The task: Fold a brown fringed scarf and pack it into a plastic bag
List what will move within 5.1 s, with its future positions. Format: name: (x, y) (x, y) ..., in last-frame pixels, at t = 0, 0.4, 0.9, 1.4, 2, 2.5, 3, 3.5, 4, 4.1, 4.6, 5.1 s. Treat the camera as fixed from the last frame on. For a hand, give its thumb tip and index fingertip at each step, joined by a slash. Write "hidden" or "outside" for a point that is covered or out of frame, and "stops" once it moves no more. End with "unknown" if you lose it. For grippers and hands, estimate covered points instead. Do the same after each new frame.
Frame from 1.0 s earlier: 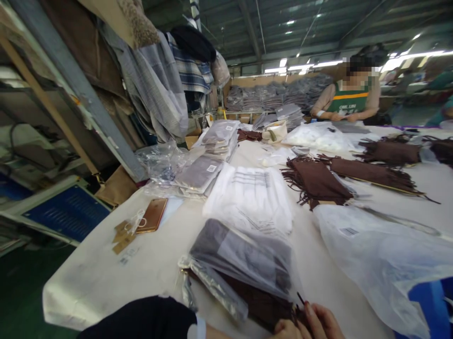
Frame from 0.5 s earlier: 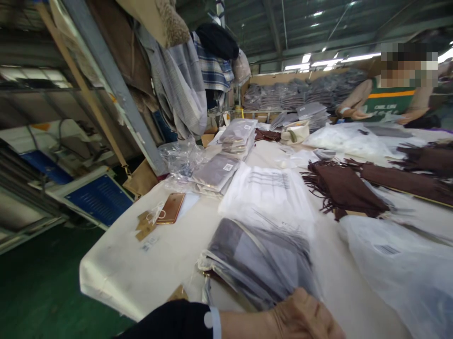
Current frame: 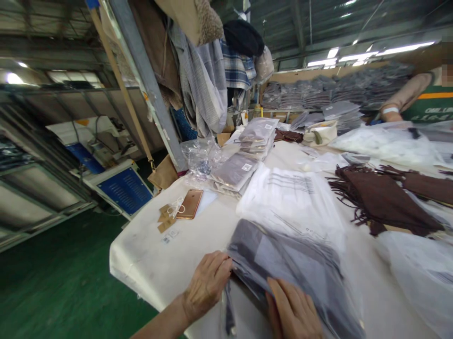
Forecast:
translucent plastic bag: (290, 273) (284, 262) (280, 255) (285, 254) (289, 258) (291, 261) (289, 253) (289, 253) (289, 252) (289, 252) (290, 258) (291, 254)
brown fringed scarf: (258, 294) (241, 299) (235, 298) (246, 287) (265, 291) (239, 272) (256, 259) (250, 259) (252, 256) (253, 257) (256, 266) (255, 260)
brown cardboard hang tag: (193, 296) (193, 296) (193, 296) (202, 308) (242, 277) (209, 290) (235, 277) hidden hidden hidden hidden hidden
left hand: (226, 270)/(233, 262) (222, 268)/(225, 263) (227, 253)/(228, 245) (202, 287)/(204, 276) (230, 268)/(229, 267) (202, 282)/(203, 274) (223, 273)/(225, 266) (241, 264)/(245, 255) (243, 251)/(245, 241) (245, 247)/(250, 241) (248, 264)/(253, 266) (235, 264)/(240, 263)
right hand: (262, 288)/(259, 273) (239, 252)/(229, 258) (235, 268)/(223, 265) (256, 277)/(244, 263) (249, 257)/(245, 264) (259, 280)/(245, 260) (268, 262)/(255, 246) (269, 259)/(257, 244) (267, 259)/(255, 245) (267, 260)/(254, 245) (270, 265)/(257, 247) (271, 265)/(256, 248)

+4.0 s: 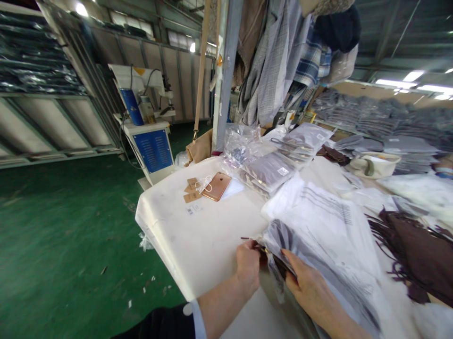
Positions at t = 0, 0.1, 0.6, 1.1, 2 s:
brown fringed scarf: (275, 262) (275, 263) (277, 273) stops
left hand: (266, 253)/(270, 244) (268, 250)/(274, 246) (266, 266)/(273, 271) (256, 262)/(261, 263) (260, 255)/(266, 259)
right hand: (293, 273)/(280, 252) (293, 273)/(279, 252) (296, 279)/(283, 255) (296, 280)/(282, 256) (297, 285)/(285, 258)

